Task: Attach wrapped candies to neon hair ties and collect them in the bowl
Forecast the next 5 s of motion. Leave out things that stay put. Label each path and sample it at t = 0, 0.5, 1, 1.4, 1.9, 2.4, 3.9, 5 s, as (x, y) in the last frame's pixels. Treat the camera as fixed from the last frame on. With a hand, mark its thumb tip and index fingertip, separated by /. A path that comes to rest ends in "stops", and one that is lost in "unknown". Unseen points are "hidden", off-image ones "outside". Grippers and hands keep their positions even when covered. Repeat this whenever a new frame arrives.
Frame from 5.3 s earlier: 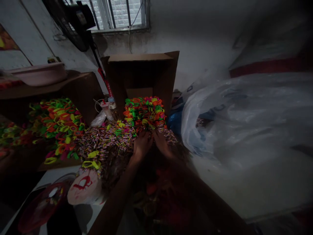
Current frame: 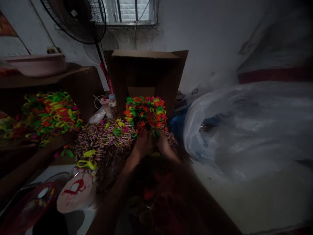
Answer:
left hand: (150, 134)/(151, 133) (150, 136)/(151, 132) (153, 138)/(150, 133) (152, 136)/(151, 133) (150, 135)/(152, 133) (152, 139)/(152, 132) (140, 149)/(141, 148) (147, 133)/(148, 132)
right hand: (157, 129)/(150, 130) (156, 132)/(153, 134) (154, 133)/(151, 133) (155, 132)/(151, 132) (156, 132)/(151, 132) (155, 133)/(152, 132) (149, 140)/(149, 140) (150, 135)/(150, 133)

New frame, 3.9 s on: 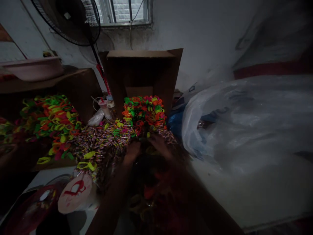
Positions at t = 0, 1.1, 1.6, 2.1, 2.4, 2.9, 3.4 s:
left hand: (140, 148)/(141, 148) (146, 133)/(146, 132) (149, 135)/(150, 134) (148, 136)/(150, 131) (149, 136)/(148, 134) (149, 134)/(148, 136) unknown
right hand: (148, 139)/(148, 140) (148, 134)/(148, 132) (151, 129)/(148, 128) (152, 129)/(149, 125) (151, 130)/(148, 128) (158, 127)/(153, 124) (149, 144)/(145, 143)

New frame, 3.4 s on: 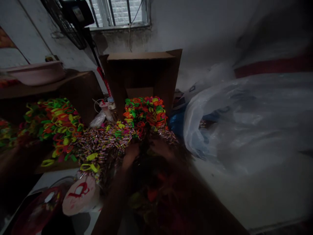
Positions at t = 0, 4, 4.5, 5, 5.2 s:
right hand: (151, 145)/(147, 144) (154, 132)/(151, 130) unknown

